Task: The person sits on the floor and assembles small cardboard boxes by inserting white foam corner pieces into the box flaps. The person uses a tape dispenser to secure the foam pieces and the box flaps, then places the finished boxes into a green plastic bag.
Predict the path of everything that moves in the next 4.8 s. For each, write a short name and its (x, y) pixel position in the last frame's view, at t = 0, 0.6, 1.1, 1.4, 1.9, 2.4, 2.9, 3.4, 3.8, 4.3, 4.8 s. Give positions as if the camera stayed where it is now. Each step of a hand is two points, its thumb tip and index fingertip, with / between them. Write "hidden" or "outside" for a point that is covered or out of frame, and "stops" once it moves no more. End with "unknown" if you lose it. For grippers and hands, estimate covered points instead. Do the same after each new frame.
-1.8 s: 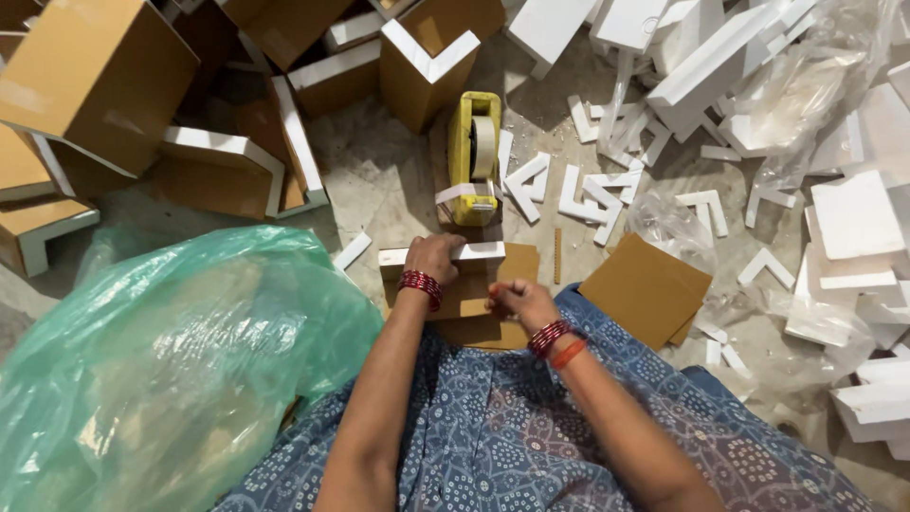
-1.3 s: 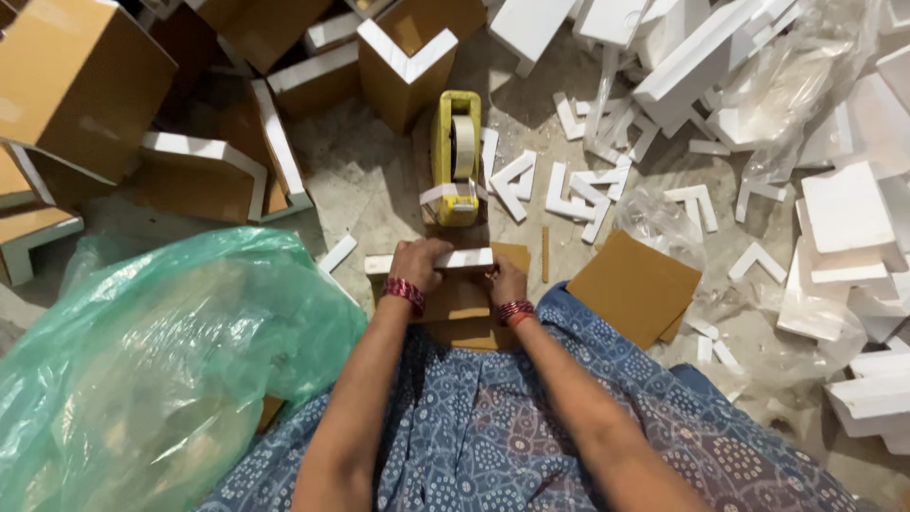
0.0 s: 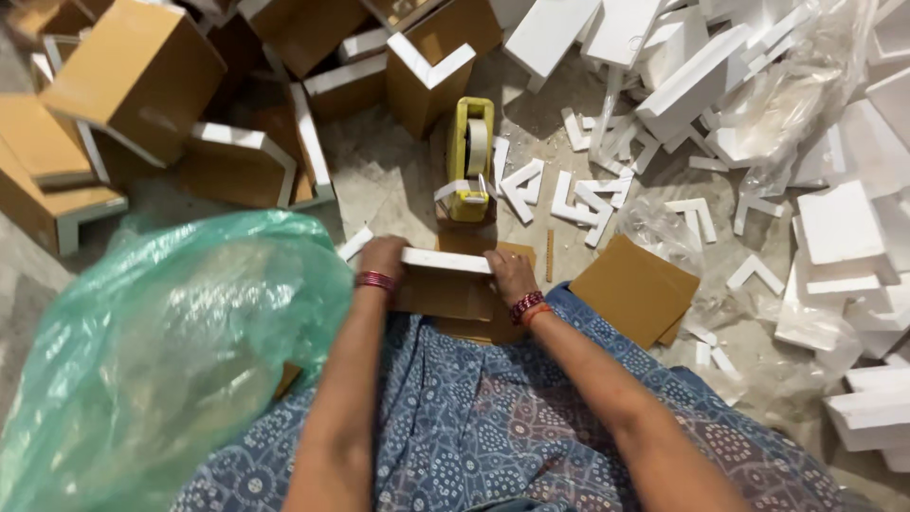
cardboard-covered foam corner piece: (446, 282) (494, 285) (501, 296) (494, 278) (511, 286) (510, 289) (502, 299) (504, 306) (500, 301) hidden hidden
left hand: (399, 258)/(407, 251) (447, 284)/(443, 271) (468, 269)/(475, 237) (460, 263)/(466, 239) (464, 269)/(467, 250) (472, 275)/(466, 256) (459, 280)/(464, 267) (472, 289)/(466, 269) (447, 276)/(443, 263) (492, 298)/(531, 330) (441, 175)/(475, 208)
right hand: (489, 279)/(487, 254) (478, 189)/(484, 199) (472, 192)/(476, 200) (487, 202)/(494, 206) (479, 291)/(476, 294) (475, 296)/(477, 292) (480, 248)/(485, 249) (493, 266)/(498, 267) (539, 284)/(531, 279) (536, 101)/(535, 80) (530, 114)/(530, 105)

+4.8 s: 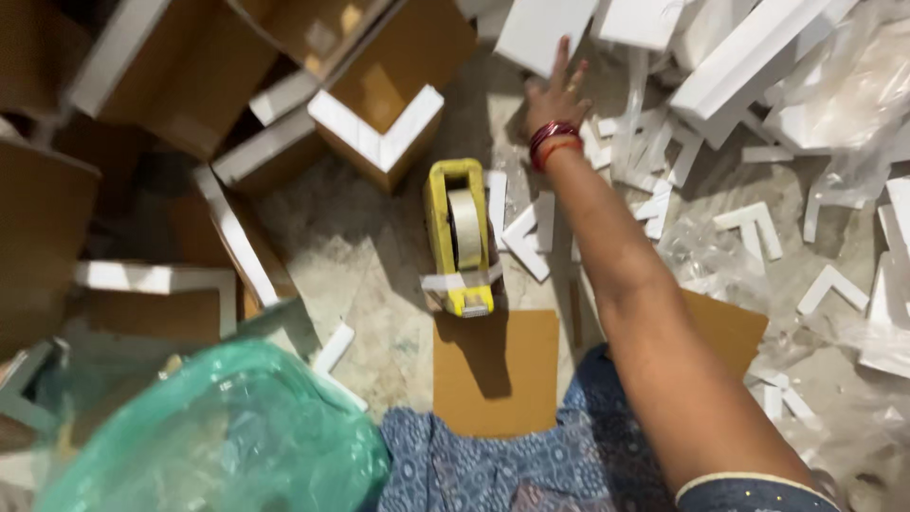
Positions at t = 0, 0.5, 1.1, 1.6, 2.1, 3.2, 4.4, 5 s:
white foam corner piece: (546, 28) (638, 276) (683, 352) (512, 499) (498, 412) (516, 390) (495, 415) (464, 399)
brown cardboard sheet: (495, 371) (495, 371) (498, 382) (497, 355) (487, 332) (502, 340) (483, 363) hidden
brown cardboard sheet: (722, 331) (722, 331) (722, 331) (722, 331) (722, 331) (684, 343) (501, 438) (473, 420)
left hand: (400, 507)/outside (486, 329)/(496, 292) (450, 325)/(462, 306) (449, 324)/(460, 311) (454, 360)/(451, 331) (439, 344)/(449, 327) (450, 355)/(454, 347) (453, 358)/(463, 328)
right hand: (527, 91)/(525, 76) (731, 283)/(740, 261) (722, 294)/(723, 251) (544, 389)/(522, 376) (502, 346)/(489, 331) (687, 330)/(710, 301) (518, 357)/(510, 325) (512, 320)/(513, 285)

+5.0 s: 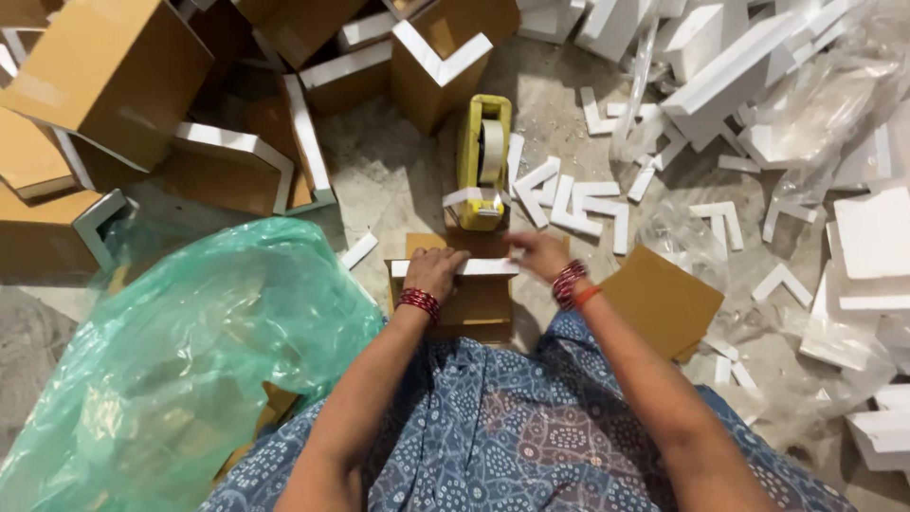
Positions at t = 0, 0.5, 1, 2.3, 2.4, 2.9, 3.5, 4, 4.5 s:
white foam corner piece: (466, 267) (467, 266) (469, 267) (453, 268) (455, 267) (476, 266) (498, 270) (519, 274) (508, 266)
brown cardboard sheet: (469, 299) (467, 296) (472, 299) (453, 314) (453, 314) (463, 304) (488, 308) (531, 305) (499, 297)
left hand: (454, 282)/(466, 255) (453, 274)/(469, 256) (451, 280)/(467, 259) (415, 275)/(419, 244) (416, 273)/(411, 235) (435, 276)/(439, 240) (464, 275)/(465, 252) (467, 282)/(470, 252) (476, 284)/(471, 262)
right hand: (507, 259)/(511, 235) (505, 273)/(503, 276) (502, 280)/(515, 274) (499, 287)/(491, 259) (499, 290)/(494, 257) (514, 295)/(515, 256) (483, 192)/(488, 199) (480, 292)/(475, 292) (497, 241)/(505, 239)

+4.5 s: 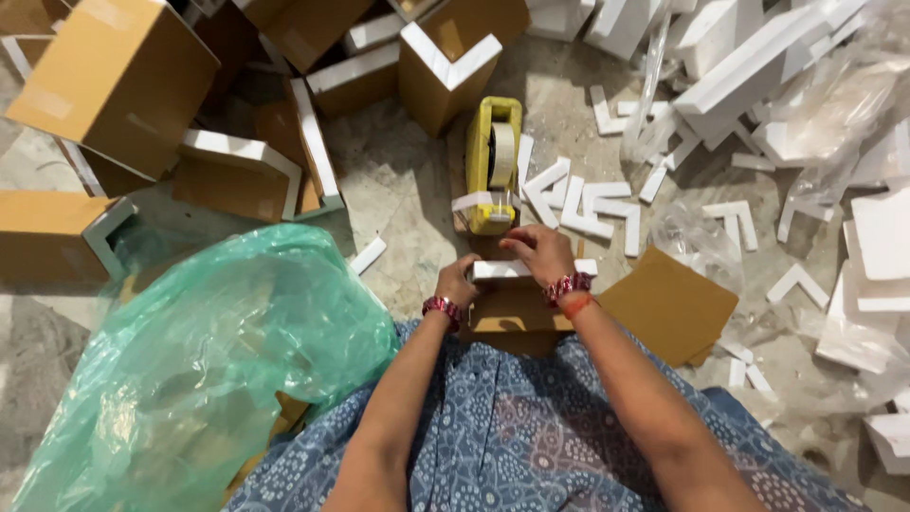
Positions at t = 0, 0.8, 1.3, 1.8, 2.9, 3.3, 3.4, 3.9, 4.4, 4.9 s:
white foam corner piece: (520, 269) (513, 277) (501, 239) (535, 290) (538, 302) (532, 298) (530, 290) (507, 299) (461, 274) (461, 270)
brown cardboard sheet: (515, 304) (514, 312) (515, 297) (523, 329) (522, 335) (521, 333) (521, 323) (513, 335) (459, 309) (463, 305)
left hand: (488, 287)/(483, 265) (472, 281)/(482, 264) (492, 262)/(470, 222) (497, 291)/(527, 258) (492, 312)/(498, 287) (490, 305)/(498, 278) (490, 303)/(499, 278) (482, 298)/(489, 277) (443, 281)/(453, 262) (454, 277)/(460, 261)
right hand: (510, 245)/(518, 243) (505, 245)/(510, 242) (537, 262)/(537, 236) (529, 324)/(532, 288) (506, 250)/(495, 220) (497, 250)/(492, 221) (505, 239)/(495, 221) (527, 300)/(510, 282) (526, 216)/(526, 207) (497, 200)/(499, 204)

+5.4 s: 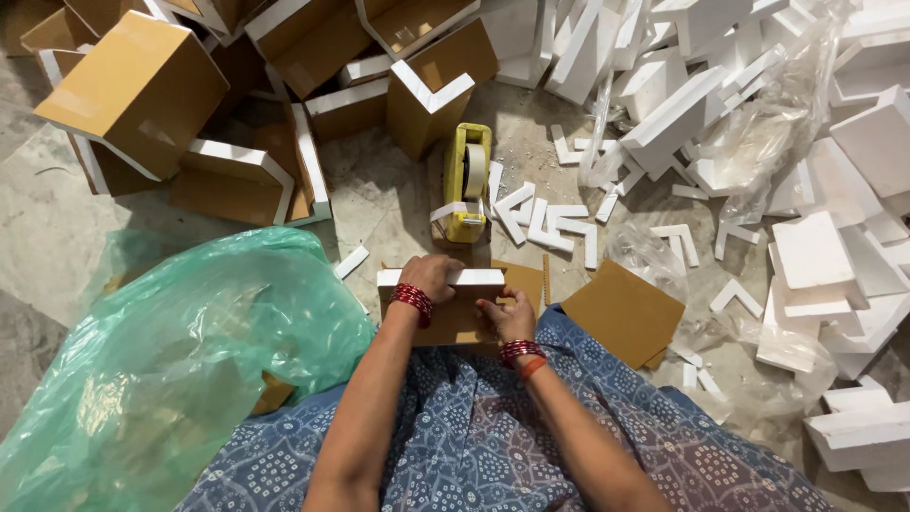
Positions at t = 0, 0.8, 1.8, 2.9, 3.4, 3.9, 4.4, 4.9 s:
white foam corner piece: (455, 277) (456, 286) (463, 297) (511, 285) (501, 289) (498, 288) (489, 292) (392, 83)
brown cardboard sheet: (454, 316) (461, 320) (454, 325) (520, 314) (494, 320) (491, 319) (492, 330) hidden
left hand: (450, 290)/(462, 267) (444, 305)/(456, 281) (433, 290)/(444, 280) (464, 295)/(464, 273) (474, 297)/(460, 286) (456, 290)/(461, 278) (459, 292)/(462, 281) (423, 306)/(417, 285)
right hand: (485, 303)/(499, 295) (468, 241)/(472, 254) (496, 323)/(493, 294) (477, 309)/(473, 308) (495, 267)/(500, 266) (473, 268)/(481, 272) (482, 269)/(491, 265) (490, 197)/(484, 184)

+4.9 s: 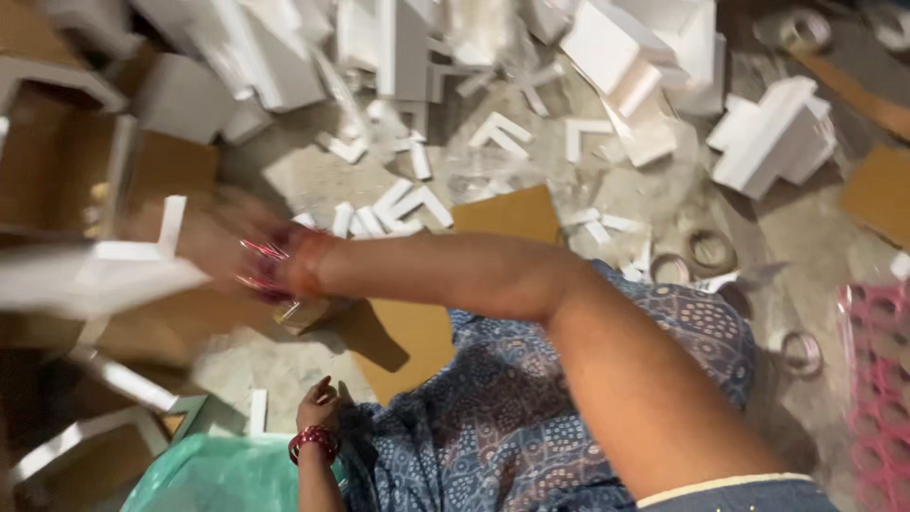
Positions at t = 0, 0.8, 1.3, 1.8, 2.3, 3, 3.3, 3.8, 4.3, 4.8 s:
white foam corner piece: (640, 85) (644, 86) (396, 247) (411, 320) (447, 335) (369, 358) (377, 340) (378, 323) (377, 320) (357, 320)
brown cardboard sheet: (401, 341) (401, 341) (401, 341) (362, 357) (350, 326) (319, 328) (329, 316) (343, 298) (342, 294) (334, 299)
brown cardboard sheet: (506, 219) (506, 219) (506, 219) (506, 219) (506, 219) (506, 219) (506, 219) (489, 238) (434, 264) (353, 355)
left hand: (342, 386)/(326, 371) (364, 356)/(338, 323) (355, 321)/(350, 302) (359, 345)/(350, 323) (324, 344)/(311, 332) (315, 340)/(318, 326) (341, 347)/(326, 334) (339, 347)/(326, 322) (343, 339)/(323, 326) (333, 339)/(333, 332)
right hand: (287, 275)/(273, 267) (600, 102)/(648, 81) (463, 156)/(431, 130) (415, 199)/(421, 202) (445, 294)/(414, 278) (373, 330)/(348, 296) (366, 309)/(349, 297) (505, 245)/(500, 210) (466, 241)/(457, 227) (351, 326)/(342, 325)

